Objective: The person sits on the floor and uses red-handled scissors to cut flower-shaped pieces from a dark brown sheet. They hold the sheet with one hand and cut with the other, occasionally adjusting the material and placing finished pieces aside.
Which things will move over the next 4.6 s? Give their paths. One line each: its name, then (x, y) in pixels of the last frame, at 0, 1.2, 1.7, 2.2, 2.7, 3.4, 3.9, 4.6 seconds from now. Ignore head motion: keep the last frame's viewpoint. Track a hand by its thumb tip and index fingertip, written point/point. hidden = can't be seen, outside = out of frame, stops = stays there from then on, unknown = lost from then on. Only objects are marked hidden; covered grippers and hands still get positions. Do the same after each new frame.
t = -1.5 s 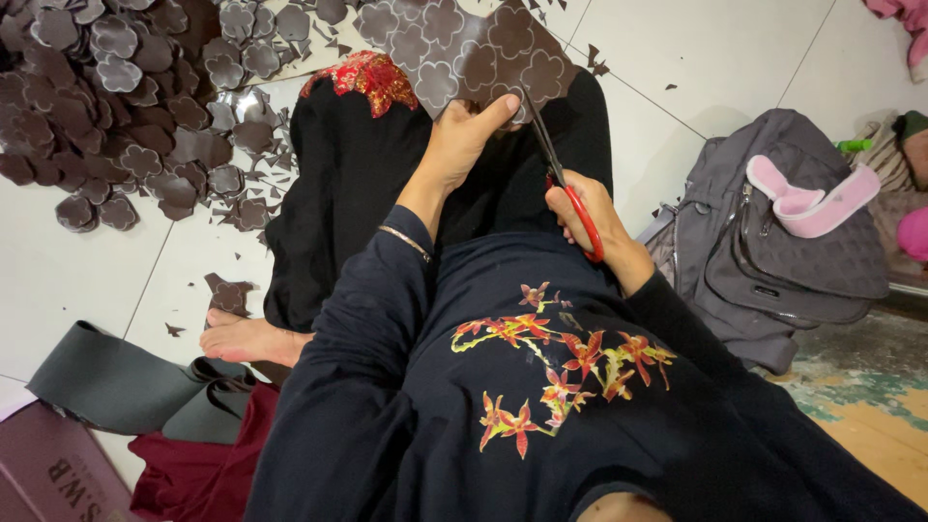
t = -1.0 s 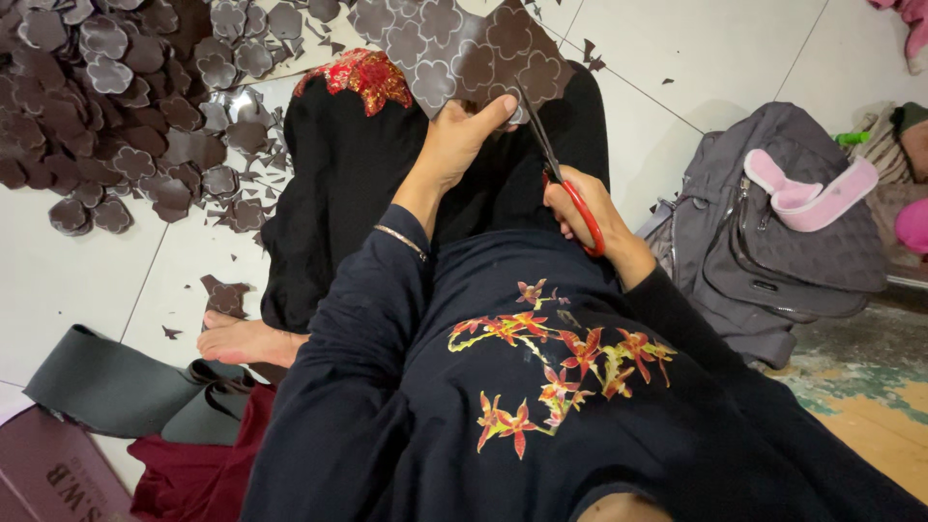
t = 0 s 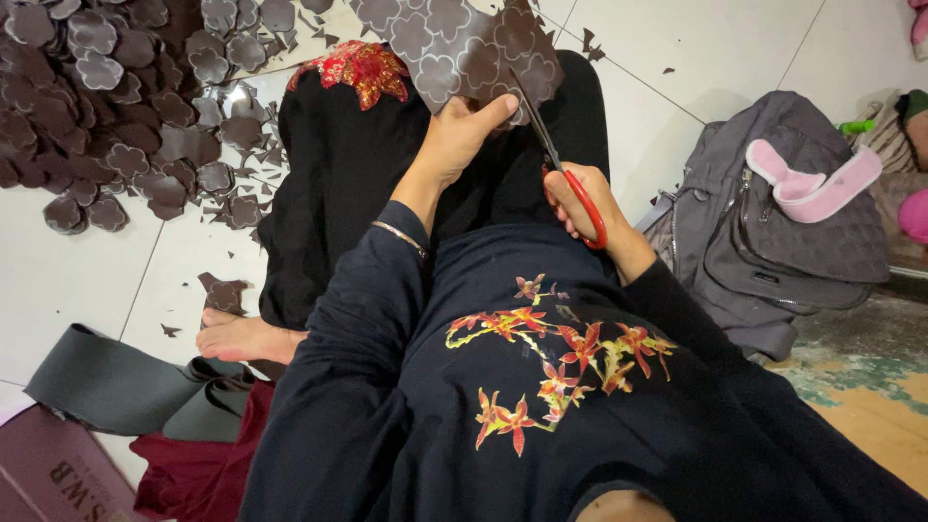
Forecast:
red-handled scissors: (555, 164) (614, 92) (591, 145) (568, 144) (563, 146) (565, 146) stops
dark brown sheet with flower outlines: (464, 52) (542, 68) (485, 29) (508, 46) (509, 48) (512, 53) (511, 54) (515, 61)
left hand: (512, 100)/(512, 112) (509, 116)/(526, 74) (495, 75)/(484, 39) (510, 90)/(506, 49) (512, 94)/(508, 55) (513, 97)/(510, 48) (512, 97)/(510, 49) (513, 107)/(513, 59)
right hand: (550, 173)/(556, 202) (562, 106)/(577, 106) (572, 166)/(582, 171) (560, 169)/(559, 177) (556, 166)/(553, 177) (559, 162)/(565, 181) (564, 161)/(573, 184) (566, 163)/(575, 190)

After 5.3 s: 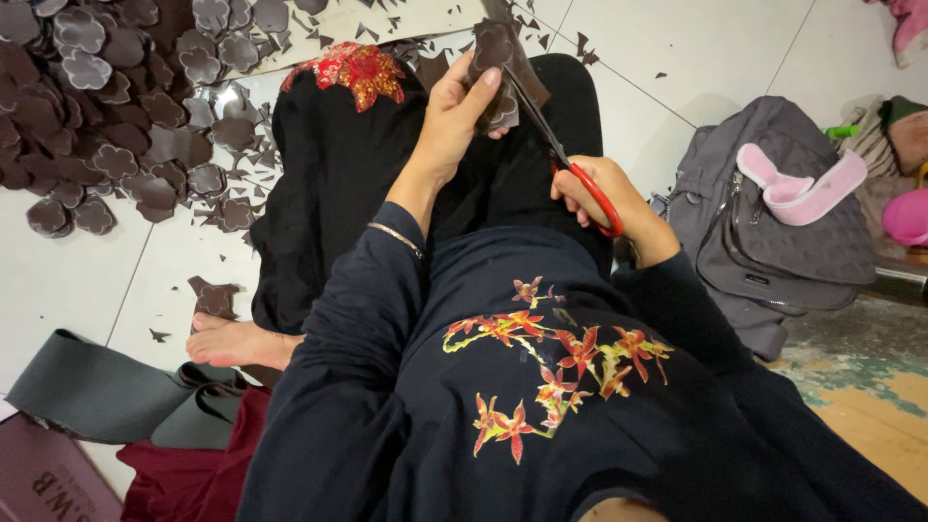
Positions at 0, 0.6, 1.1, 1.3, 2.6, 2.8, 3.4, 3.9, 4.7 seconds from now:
red-handled scissors: (563, 160) (562, 165) (567, 162) (559, 164) (541, 144) (539, 142) (537, 142) (541, 142) (551, 143)
dark brown sheet with flower outlines: (497, 73) (499, 81) (497, 102) (497, 105) (494, 85) (494, 85) (494, 86) (495, 85) (496, 77)
left hand: (497, 73)/(505, 51) (495, 68)/(496, 81) (513, 119)/(524, 71) (516, 125)/(530, 76) (510, 94)/(495, 41) (510, 94)/(497, 40) (510, 92)/(498, 42) (510, 93)/(500, 53) (509, 90)/(504, 82)
right hand: (559, 179)/(562, 197) (558, 186)/(559, 204) (561, 183)/(563, 201) (561, 181)/(556, 204) (530, 163)/(526, 168) (534, 154)/(529, 176) (533, 152)/(535, 180) (534, 151)/(539, 183) (540, 163)/(534, 165)

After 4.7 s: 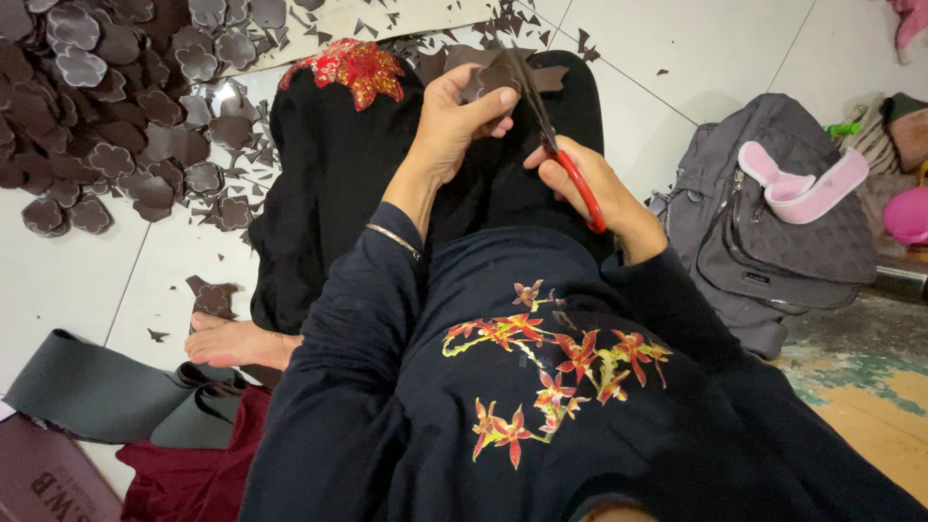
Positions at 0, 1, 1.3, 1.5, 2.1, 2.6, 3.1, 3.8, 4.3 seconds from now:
dark brown sheet with flower outlines: (497, 78) (504, 82) (504, 82) (503, 82) (501, 78) (496, 104) (495, 90) (499, 89) (503, 88)
right hand: (541, 166)/(535, 167) (540, 155)/(537, 181) (546, 161)/(537, 181) (544, 161)/(539, 182) (551, 157)/(556, 177) (556, 175)/(569, 179) (554, 177)/(566, 180) (547, 178)/(553, 178) (553, 170)/(563, 183)

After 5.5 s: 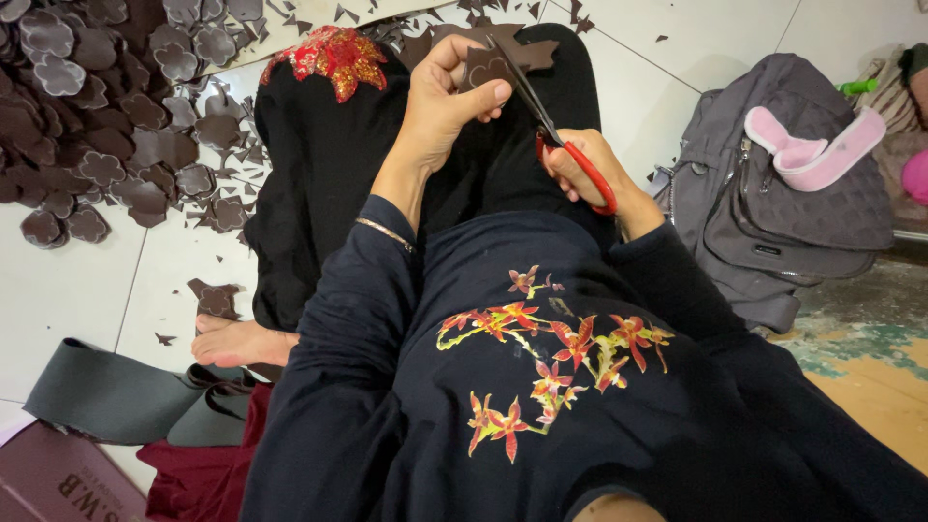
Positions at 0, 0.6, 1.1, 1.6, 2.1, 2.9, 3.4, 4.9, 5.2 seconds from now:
dark brown sheet with flower outlines: (489, 71) (487, 69) (485, 79) (492, 85) (489, 63) (492, 61) (492, 58) (478, 47) (475, 47)
left hand: (506, 85)/(487, 66) (505, 85)/(486, 68) (488, 66)/(487, 67) (496, 74)/(494, 75) (500, 76)/(498, 64) (504, 73)/(498, 61) (503, 72)/(497, 60) (484, 63)/(484, 52) (483, 64)/(484, 52)
right hand: (552, 153)/(555, 173) (557, 148)/(565, 176) (548, 153)/(554, 173) (544, 150)/(556, 175) (543, 157)/(539, 158) (544, 151)/(535, 156) (545, 154)/(543, 164) (551, 179)/(571, 168) (549, 181)/(569, 169)

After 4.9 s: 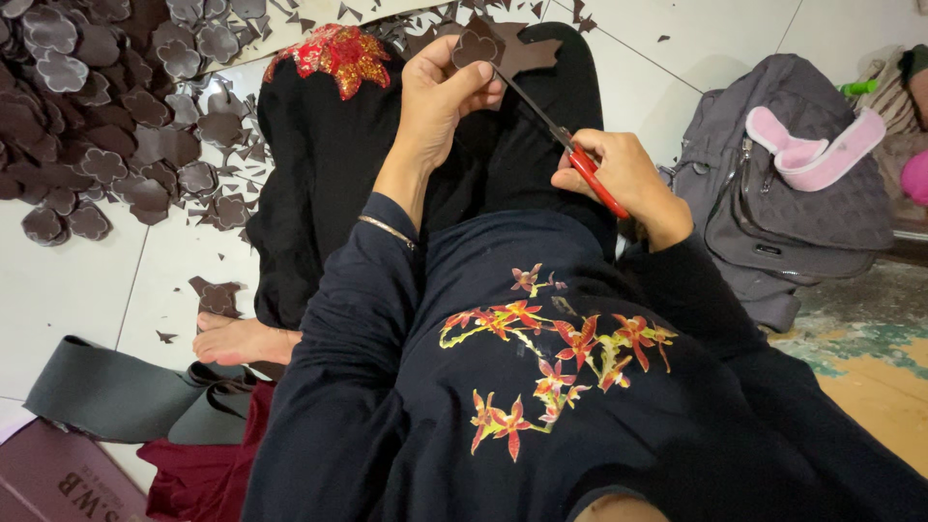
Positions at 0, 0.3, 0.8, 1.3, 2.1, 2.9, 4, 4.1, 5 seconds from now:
red-handled scissors: (566, 141) (564, 140) (564, 140) (566, 141) (570, 145) (553, 124) (540, 118) (540, 118) (555, 122)
dark brown sheet with flower outlines: (477, 48) (474, 48) (474, 48) (473, 48) (476, 52) (494, 60) (492, 61) (492, 61) (496, 68)
right hand: (552, 181)/(572, 169) (550, 182)/(570, 171) (551, 182)/(570, 172) (554, 181)/(571, 172) (556, 180)/(584, 174) (535, 149)/(534, 137) (537, 132)/(540, 159) (537, 133)/(539, 160) (546, 147)/(547, 159)

